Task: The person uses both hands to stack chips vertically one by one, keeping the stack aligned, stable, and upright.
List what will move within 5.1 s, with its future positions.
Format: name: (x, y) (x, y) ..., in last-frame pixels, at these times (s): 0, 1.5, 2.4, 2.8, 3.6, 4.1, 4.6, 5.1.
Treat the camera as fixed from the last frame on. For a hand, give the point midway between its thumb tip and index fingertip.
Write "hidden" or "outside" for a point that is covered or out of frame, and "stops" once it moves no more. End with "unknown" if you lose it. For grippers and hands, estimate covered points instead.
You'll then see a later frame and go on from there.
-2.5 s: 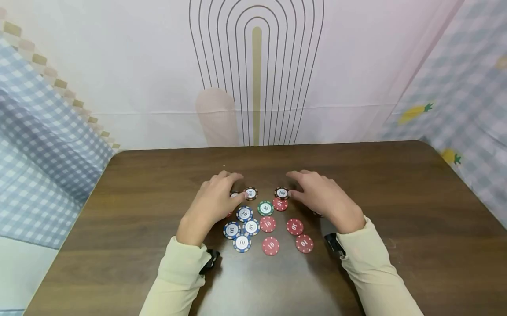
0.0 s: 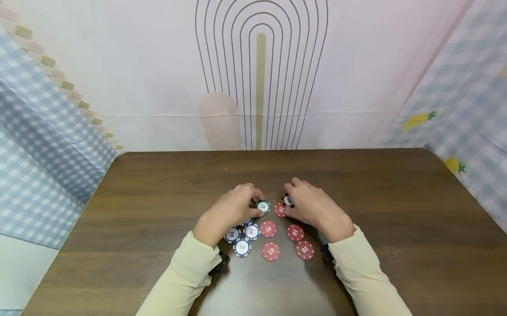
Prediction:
black poker chip: (288, 200) (264, 207) (263, 207) (263, 207) (263, 207) (263, 207) (263, 207) hidden
red poker chip: (280, 210) hidden (284, 210) (284, 210) (284, 207) (280, 204) (267, 203) (264, 206)
right hand: (288, 202) (267, 206) (288, 211) (289, 211) (289, 212) (285, 209) (271, 207) (269, 207)

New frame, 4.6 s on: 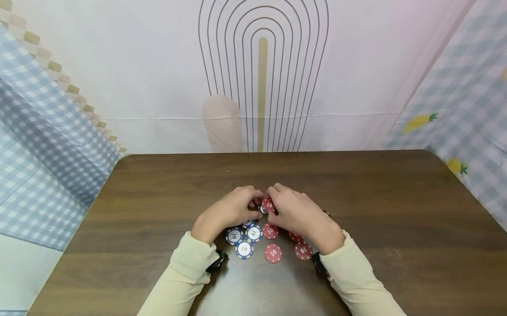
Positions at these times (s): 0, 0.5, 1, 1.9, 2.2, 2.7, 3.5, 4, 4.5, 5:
black poker chip: (326, 214) (326, 214) (326, 214) (326, 214) (326, 214) (320, 217) (316, 214) (317, 209) (302, 206) (282, 201)
right hand: (273, 208) (271, 208) (269, 207) (289, 197) (306, 201) (321, 212) (321, 214) (320, 206) (305, 207) (284, 201)

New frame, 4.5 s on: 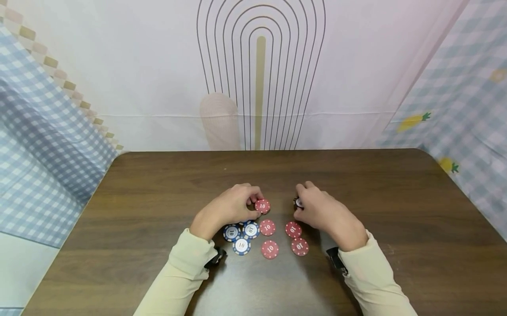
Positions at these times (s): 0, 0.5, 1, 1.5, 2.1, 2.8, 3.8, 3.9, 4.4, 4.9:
black poker chip: (299, 203) (279, 199) (271, 205) (267, 207) stops
right hand: (301, 204) (281, 199) (272, 205) (271, 206) (272, 207) (273, 210) (291, 229) (294, 232) (293, 234) (291, 230)

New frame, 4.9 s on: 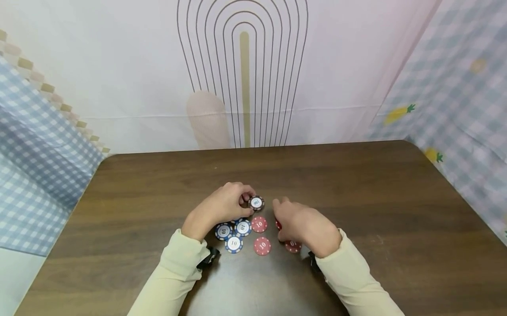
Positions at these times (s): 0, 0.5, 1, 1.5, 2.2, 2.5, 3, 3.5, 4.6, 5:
red poker chip: (279, 225) (272, 214) (266, 195) (255, 196) (255, 201) stops
right hand: (282, 226) (275, 216) (267, 198) (255, 197) (259, 205) (259, 207) (257, 207) (257, 204) (278, 223) (288, 244)

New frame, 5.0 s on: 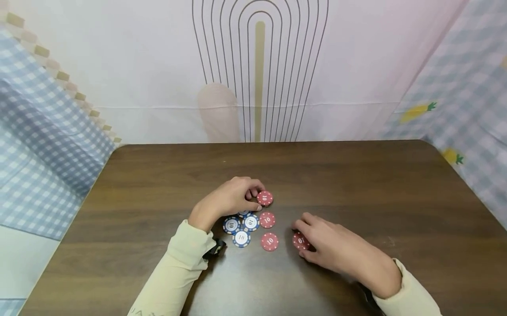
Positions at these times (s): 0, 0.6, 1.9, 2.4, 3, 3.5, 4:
red poker chip: (301, 241) (299, 240) (294, 223) (274, 191) (262, 195) stops
right hand: (297, 242) (300, 240) (300, 228) (275, 192) (268, 197) (268, 200) (265, 199)

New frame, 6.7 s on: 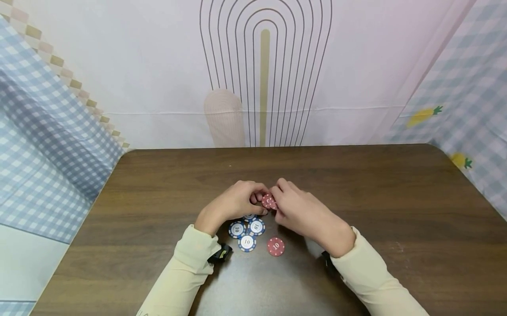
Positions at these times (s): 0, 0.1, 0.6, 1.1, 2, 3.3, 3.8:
right hand: (279, 205) (278, 203) (271, 202) (272, 202) (274, 200) (275, 248) (275, 247)

